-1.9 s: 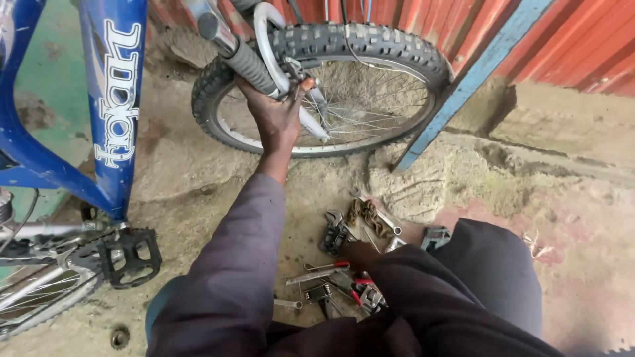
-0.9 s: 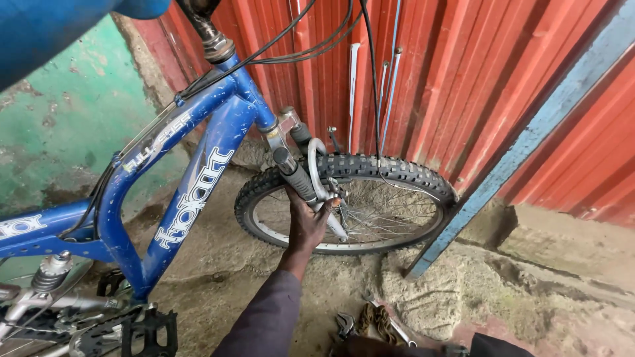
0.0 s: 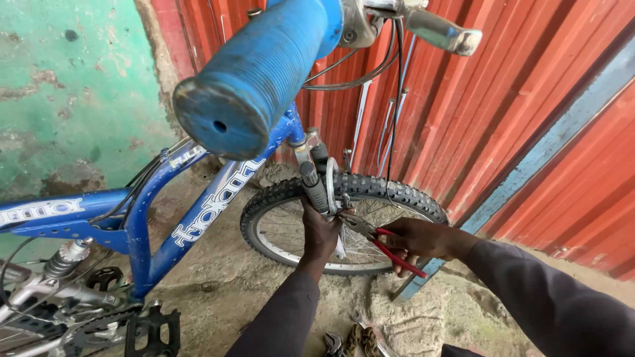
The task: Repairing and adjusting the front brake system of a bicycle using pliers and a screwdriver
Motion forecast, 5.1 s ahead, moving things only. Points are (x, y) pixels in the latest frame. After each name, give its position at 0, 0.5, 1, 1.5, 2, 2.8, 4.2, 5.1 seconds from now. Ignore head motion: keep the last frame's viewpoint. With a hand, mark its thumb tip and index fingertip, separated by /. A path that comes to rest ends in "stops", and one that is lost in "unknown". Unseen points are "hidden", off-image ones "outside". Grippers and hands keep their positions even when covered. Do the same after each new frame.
left hand: (349, 205)/(311, 179) (349, 207)/(312, 181) (360, 203)/(319, 181) (367, 201)/(327, 184) (363, 205)/(324, 185) (360, 209)/(317, 188) (339, 209)/(347, 191) (340, 213)/(338, 199)
right hand: (380, 237)/(381, 250) (387, 236)/(380, 240) (381, 245)/(384, 253) (376, 243)/(375, 244) (384, 239)/(379, 235) (386, 234)/(385, 234) (338, 262)/(358, 239) (348, 219)/(346, 204)

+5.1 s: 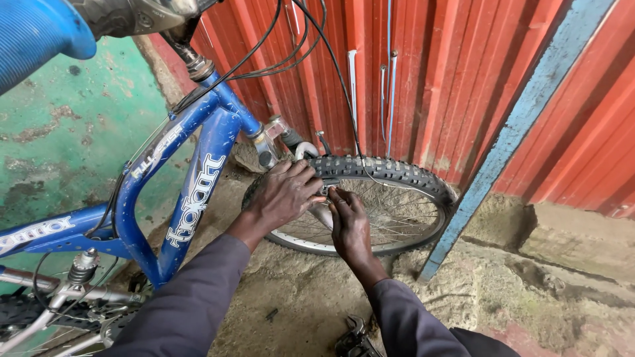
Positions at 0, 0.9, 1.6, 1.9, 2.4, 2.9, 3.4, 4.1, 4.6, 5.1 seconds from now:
left hand: (321, 200)/(317, 186) (318, 217)/(319, 182) (328, 211)/(322, 179) (321, 201)/(310, 172) (318, 197)/(315, 176) (317, 200)/(318, 181) (317, 198)/(316, 182) (323, 219)/(322, 186) (324, 190)/(280, 172) (322, 189)/(285, 172)
right hand: (331, 205)/(328, 190) (333, 213)/(334, 184) (322, 202)/(322, 176) (324, 198)/(319, 176) (320, 197)/(324, 186) (317, 197)/(316, 187) (315, 196)/(315, 187) (318, 204)/(322, 187) (364, 223)/(363, 221) (360, 231)/(358, 235)

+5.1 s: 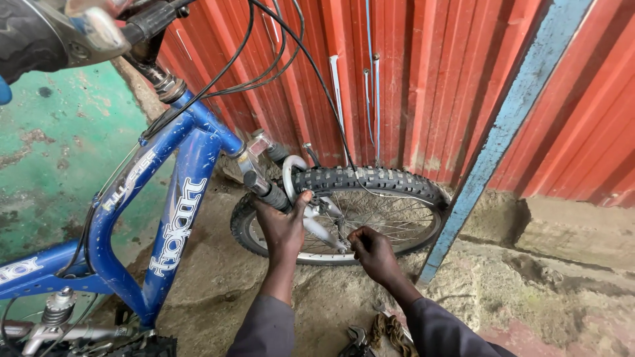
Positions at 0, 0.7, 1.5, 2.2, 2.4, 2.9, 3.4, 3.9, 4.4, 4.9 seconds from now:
blue mountain bicycle: (185, 200) (185, 200) (183, 200) (185, 200) (183, 201) (181, 201) (178, 204) (181, 185) (183, 174) (173, 176)
left hand: (310, 200)/(270, 184) (311, 210)/(273, 191) (309, 215)/(270, 194) (308, 211)/(262, 194) (304, 204)/(262, 194) (304, 198)/(254, 190) (273, 170)/(260, 162) (266, 162)/(256, 153) (257, 147)/(249, 149) (248, 145)/(237, 144)
right hand: (352, 239)/(351, 243) (348, 252)/(345, 254) (343, 266)/(343, 267) (346, 272)/(348, 275) (346, 277)/(350, 278) (342, 275)/(346, 277) (398, 195)/(406, 185) (383, 169)/(391, 153) (366, 182)/(384, 166) (354, 176)/(377, 167)

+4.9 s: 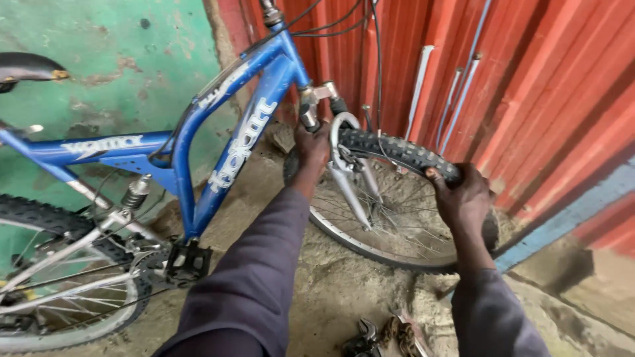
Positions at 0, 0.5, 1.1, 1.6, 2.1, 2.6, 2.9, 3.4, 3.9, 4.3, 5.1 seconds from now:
blue mountain bicycle: (250, 127) (258, 124) (257, 121) (247, 124) (254, 170) (247, 200) (242, 203) (246, 208) (251, 208) stops
left hand: (324, 115)/(312, 112) (325, 116)/(314, 111) (319, 105)/(302, 103) (315, 107)/(300, 105) (335, 154)/(332, 156) (335, 175)/(317, 148) (326, 161)/(326, 159) (334, 169)/(336, 165) (333, 173)/(325, 161) (325, 192)/(317, 171) (329, 249)/(325, 247)
right hand: (428, 172)/(454, 170) (438, 192)/(467, 184) (427, 184)/(454, 177) (408, 209)/(439, 200) (434, 318)/(469, 326) (418, 340)/(448, 343) (412, 333)/(443, 326) (414, 321)/(435, 303) (407, 332)/(429, 303) (434, 310)/(426, 299) (416, 223)/(400, 207)

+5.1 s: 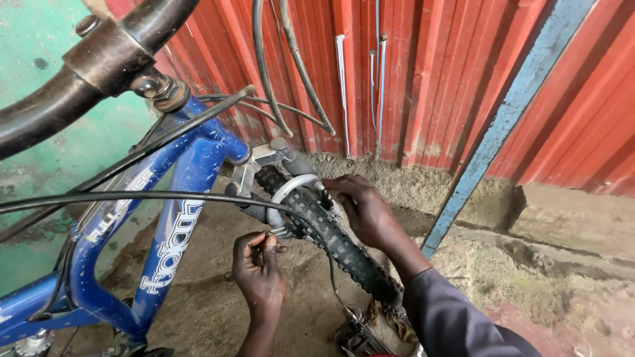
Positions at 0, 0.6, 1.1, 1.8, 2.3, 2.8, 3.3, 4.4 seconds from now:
red-handled screwdriver: hidden hidden outside outside outside (346, 330) (329, 222) (404, 182)
left hand: (271, 238)/(268, 237) (268, 238)/(265, 239) (291, 289)/(299, 294) outside outside (348, 349)/(351, 339) (318, 242)/(315, 204) (277, 239)/(262, 199)
right hand: (340, 193)/(324, 183) (348, 186)/(344, 179) (365, 206)/(363, 208) (401, 214)/(398, 219) (408, 206)/(406, 211) (410, 183)/(403, 185) (335, 232)/(314, 210) (463, 153)/(451, 167)

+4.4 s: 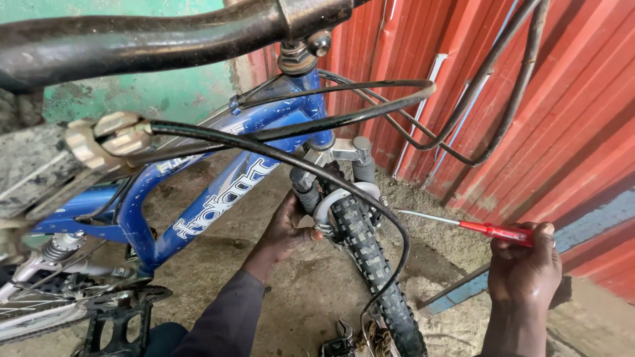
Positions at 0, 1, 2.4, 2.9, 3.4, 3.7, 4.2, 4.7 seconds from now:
blue mountain bicycle: (236, 186) (240, 182) (261, 177) (263, 175) (263, 178) (265, 179) (260, 179) (276, 176)
red-handled screwdriver: (470, 226) (459, 221) (449, 205) (449, 232) (423, 248) (412, 249) (439, 213) (452, 202)
left hand: (323, 232)/(318, 186) (336, 256)/(303, 209) (379, 210)/(380, 205) (381, 208)/(381, 204) (389, 209)/(381, 205) (398, 208)/(387, 202) (397, 203)/(377, 201) (388, 205)/(390, 207)
right hand: (549, 222)/(528, 231) (528, 207)/(526, 199) (506, 187)/(506, 180) (456, 180)/(453, 188) (389, 221)/(388, 213) (383, 219)/(382, 218) (452, 189)/(446, 184) (511, 182)/(505, 175)

